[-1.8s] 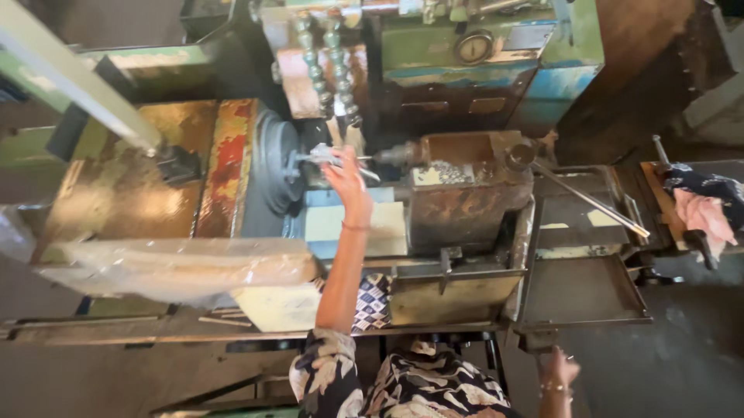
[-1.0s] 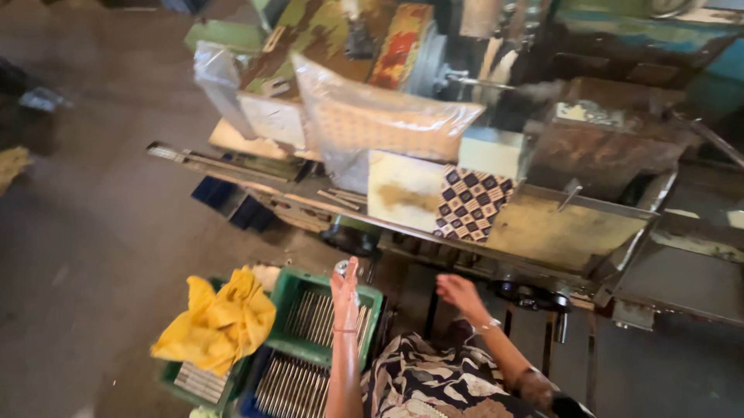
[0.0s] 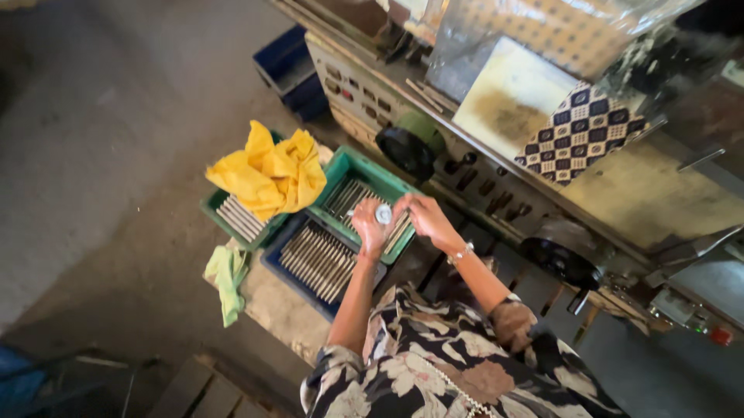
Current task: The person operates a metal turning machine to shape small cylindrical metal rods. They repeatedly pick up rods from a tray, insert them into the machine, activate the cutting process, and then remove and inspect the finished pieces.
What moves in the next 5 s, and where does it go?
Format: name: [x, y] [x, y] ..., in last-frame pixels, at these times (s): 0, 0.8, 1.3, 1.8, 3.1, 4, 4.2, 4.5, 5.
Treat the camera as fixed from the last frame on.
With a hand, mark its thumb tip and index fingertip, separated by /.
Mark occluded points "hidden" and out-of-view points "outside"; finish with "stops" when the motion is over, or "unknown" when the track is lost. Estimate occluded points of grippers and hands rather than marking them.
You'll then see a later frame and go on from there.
ring-shaped metal lathe dog: [384, 214] [449, 174] [507, 244] [491, 249] [465, 244] [431, 245] [429, 228] [431, 214] [444, 222]
small steel rod: [382, 215] [405, 220] hidden hidden hidden hidden hidden hidden hidden
small steel rod: hidden hidden hidden hidden [355, 267] [423, 249] [420, 231] [415, 248] [439, 225]
left hand: [399, 199]/[382, 210] [418, 216]/[412, 218] [403, 239]/[408, 235] [371, 277]/[363, 284] [368, 260]/[357, 263] [441, 256]/[438, 235] [444, 235]/[437, 223] [444, 214]/[436, 217] [467, 225]/[457, 223]
right hand: [407, 194]/[398, 204] [471, 183]/[466, 177] [525, 252]/[521, 247] [509, 259]/[505, 254] [479, 251]/[477, 244] [455, 231]/[446, 243] [462, 223]/[453, 240] [449, 235]/[458, 226] [464, 240]/[477, 238]

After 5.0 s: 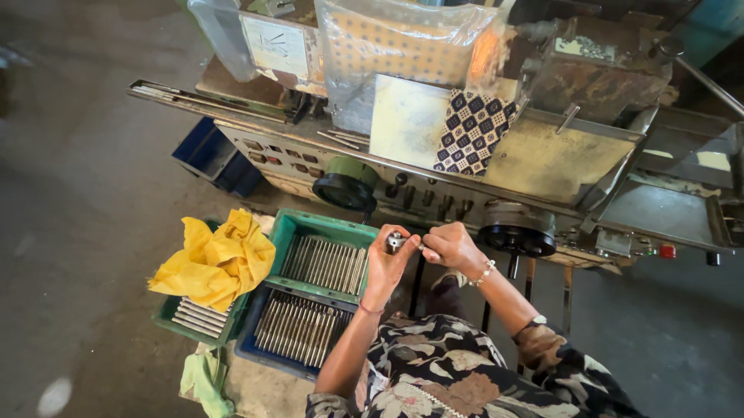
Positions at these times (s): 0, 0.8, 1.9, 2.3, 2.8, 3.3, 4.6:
long metal tailstock lever: [710, 86] [710, 86] [710, 86] [714, 100] [704, 113] stops
ring-shaped metal lathe dog: [396, 242] [395, 238] [394, 197] hidden hidden hidden [468, 29]
small steel rod: [393, 246] [397, 267] [392, 202] [485, 104] [490, 68] [483, 79] [489, 43]
left hand: [417, 236]/[408, 238] [413, 232]/[403, 237] [401, 212]/[388, 204] [485, 90]/[484, 90] [468, 45]/[457, 41] [459, 55]/[451, 55] [477, 50]/[460, 45]
right hand: [420, 251]/[430, 245] [426, 270]/[433, 272] [598, 159]/[600, 170] [735, 132]/[743, 145] [730, 155]/[723, 185] [739, 170]/[728, 188] outside

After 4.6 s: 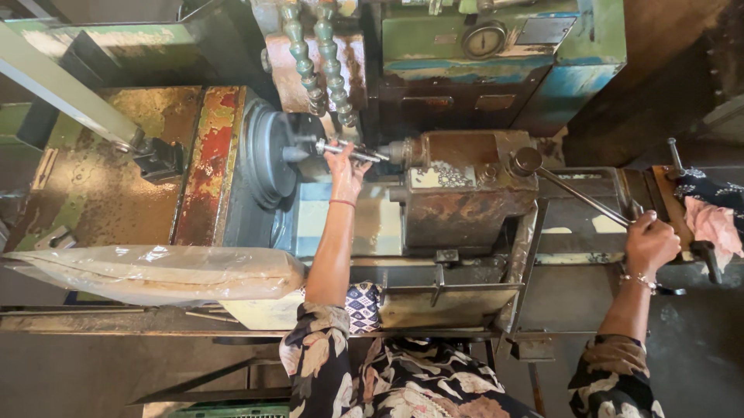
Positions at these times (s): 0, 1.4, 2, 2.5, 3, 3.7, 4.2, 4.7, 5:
long metal tailstock lever: [587, 199] [579, 212] stops
ring-shaped metal lathe dog: [322, 146] [306, 143] [306, 143] hidden hidden hidden hidden hidden hidden
ring-shaped metal lathe dog: hidden [300, 159] [295, 301] [258, 390] outside [235, 394] [357, 372] [369, 375] [374, 378]
small steel rod: hidden [330, 163] [296, 307] [260, 393] outside [289, 405] hidden hidden hidden
left hand: [352, 138]/[335, 133] [319, 134]/[308, 138] [315, 295]/[312, 297] [268, 368]/[269, 382] [250, 415]/outside [294, 394]/[293, 397] [310, 407]/[312, 397] outside outside
right hand: [655, 208]/[648, 222] [628, 284]/[618, 292] [545, 323]/[534, 328] [301, 367]/[304, 376] [265, 392]/[267, 404] [263, 390]/[261, 379] [378, 374]/[376, 366] [389, 377]/[387, 369] [393, 380]/[392, 371]

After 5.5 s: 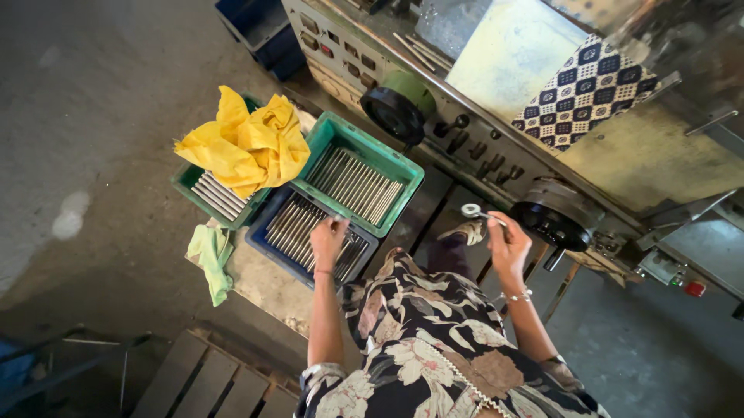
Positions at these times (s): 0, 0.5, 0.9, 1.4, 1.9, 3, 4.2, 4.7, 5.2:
ring-shaped metal lathe dog: [473, 211] [438, 177] [436, 197] [441, 181] [457, 188] [450, 194] [461, 199] [553, 153] hidden
small steel rod: [336, 223] [427, 205] [429, 201] [425, 207] [449, 192] [426, 222] [430, 223] [505, 174] [628, 32]
left hand: [349, 216]/[342, 221] [442, 189]/[439, 168] [451, 210]/[443, 191] [460, 187]/[453, 188] [478, 193]/[470, 191] [461, 198]/[456, 201] [467, 199]/[462, 204] [564, 157]/[556, 160] outside
right hand: [491, 220]/[491, 214] [462, 191]/[459, 183] [464, 184]/[458, 203] [459, 202]/[473, 194] [477, 209]/[488, 205] [462, 225]/[468, 227] [471, 216]/[480, 224] [561, 179]/[570, 186] outside

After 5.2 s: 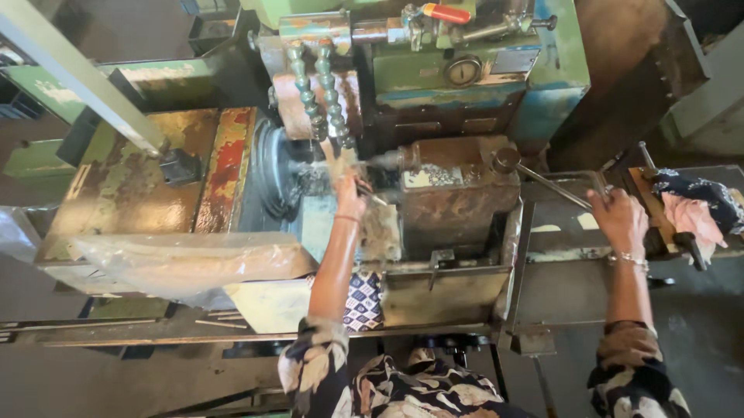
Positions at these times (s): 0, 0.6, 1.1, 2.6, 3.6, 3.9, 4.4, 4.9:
ring-shaped metal lathe dog: hidden hidden [318, 173] hidden [308, 182] [309, 181] [308, 181] [332, 250]
ring-shaped metal lathe dog: hidden hidden hidden [327, 155] [317, 169] stops
small steel rod: hidden hidden hidden hidden [331, 179] [331, 178] [332, 182] [333, 259]
small steel rod: [369, 194] [354, 191] [356, 195] [352, 161] [340, 166] stops
left hand: [351, 158]/[352, 166] [340, 158]/[335, 158] [337, 162]/[336, 162] [354, 151]/[339, 150] [333, 160]/[313, 164] [331, 159]/[313, 163] [327, 158]/[314, 163] [345, 251]/[346, 257]
right hand: [585, 190]/[601, 204] [608, 201]/[612, 219] [611, 202]/[615, 221] [620, 200]/[619, 211] [608, 216]/[613, 231] [614, 218]/[616, 233] [609, 252]/[630, 246] [553, 332]/[543, 335]

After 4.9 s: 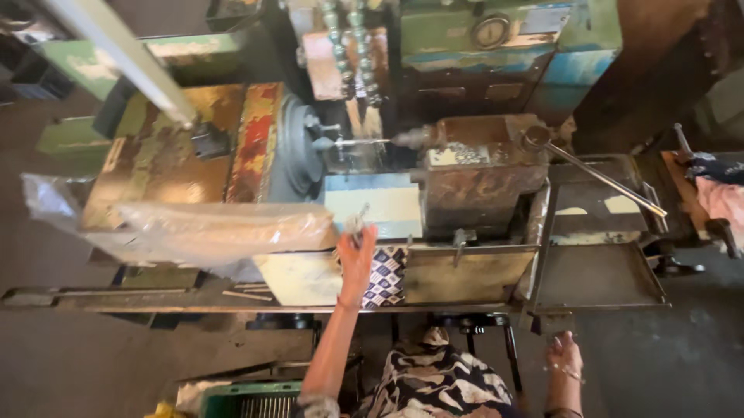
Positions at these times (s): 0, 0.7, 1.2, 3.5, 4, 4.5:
ring-shaped metal lathe dog: [355, 226] [268, 391] outside [400, 386] [400, 383] [359, 376]
small steel rod: [356, 236] [268, 395] outside hidden hidden hidden
left hand: [368, 228]/[369, 235] [279, 369]/[279, 387] [254, 407]/outside outside outside [300, 414]/[310, 393]
right hand: [574, 315]/[563, 318] [320, 365]/[322, 376] [272, 397]/[275, 403] [418, 395]/[417, 384] [415, 391]/[413, 381] [379, 382]/[376, 372]

